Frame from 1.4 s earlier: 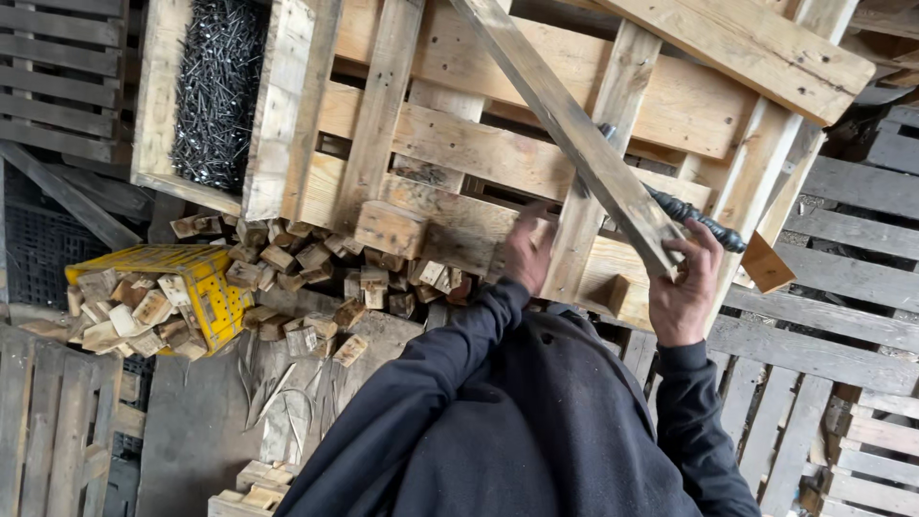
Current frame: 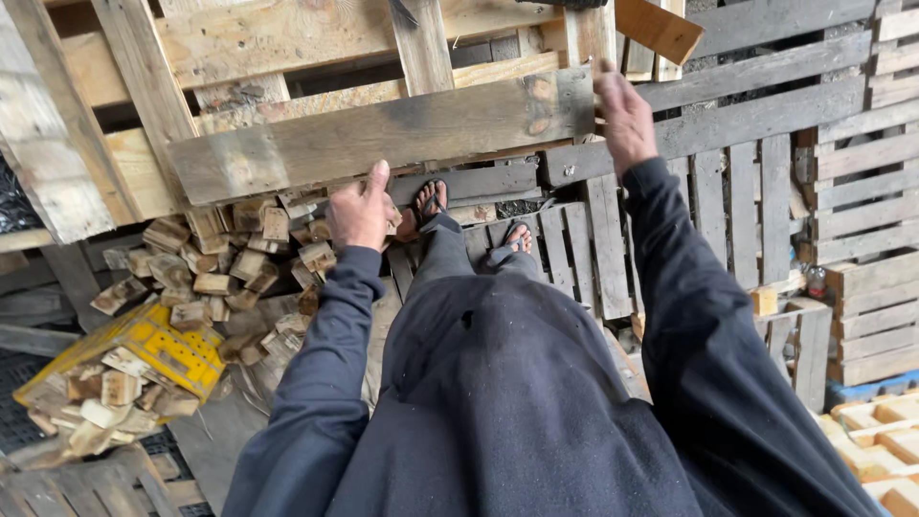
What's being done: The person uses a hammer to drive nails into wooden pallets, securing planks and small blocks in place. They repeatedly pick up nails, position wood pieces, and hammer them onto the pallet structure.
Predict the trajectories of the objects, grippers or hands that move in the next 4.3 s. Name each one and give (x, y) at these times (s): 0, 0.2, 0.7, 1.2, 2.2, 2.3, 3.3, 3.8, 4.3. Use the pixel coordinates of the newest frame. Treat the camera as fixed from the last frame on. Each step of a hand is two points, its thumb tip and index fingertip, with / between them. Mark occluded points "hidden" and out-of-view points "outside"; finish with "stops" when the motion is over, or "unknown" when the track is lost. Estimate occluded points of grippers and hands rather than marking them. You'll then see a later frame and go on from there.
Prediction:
weathered grey-brown wooden plank: (382, 134) (377, 131) (366, 131) (366, 136) (364, 144) (363, 146) (361, 137) (502, 110) (502, 110)
left hand: (384, 165)/(380, 202) (489, 161)/(459, 114) (529, 148)/(530, 53) (519, 148)/(534, 59) (527, 156)/(548, 64) (528, 156)/(547, 64) (544, 155)/(558, 44) (507, 292)/(497, 265) (421, 250)/(406, 230)
right hand: (602, 89)/(608, 67) (584, 140)/(600, 91) (544, 143)/(565, 83) (550, 144)/(556, 87) (546, 150)/(559, 91) (547, 150)/(559, 90) (553, 152)/(587, 83) (529, 281)/(525, 266) (487, 239)/(482, 222)

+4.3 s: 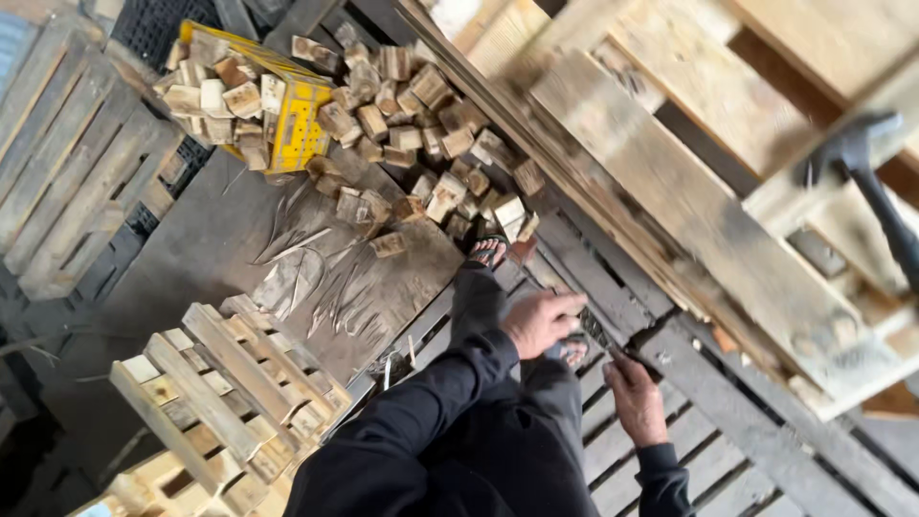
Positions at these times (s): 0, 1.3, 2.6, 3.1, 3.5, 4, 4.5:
handful of steel nails: hidden hidden outside outside outside outside (503, 22)
left hand: (576, 320)/(582, 295) outside outside outside outside outside outside
right hand: (606, 366)/(613, 350) outside outside outside outside outside (516, 40)/(520, 49)

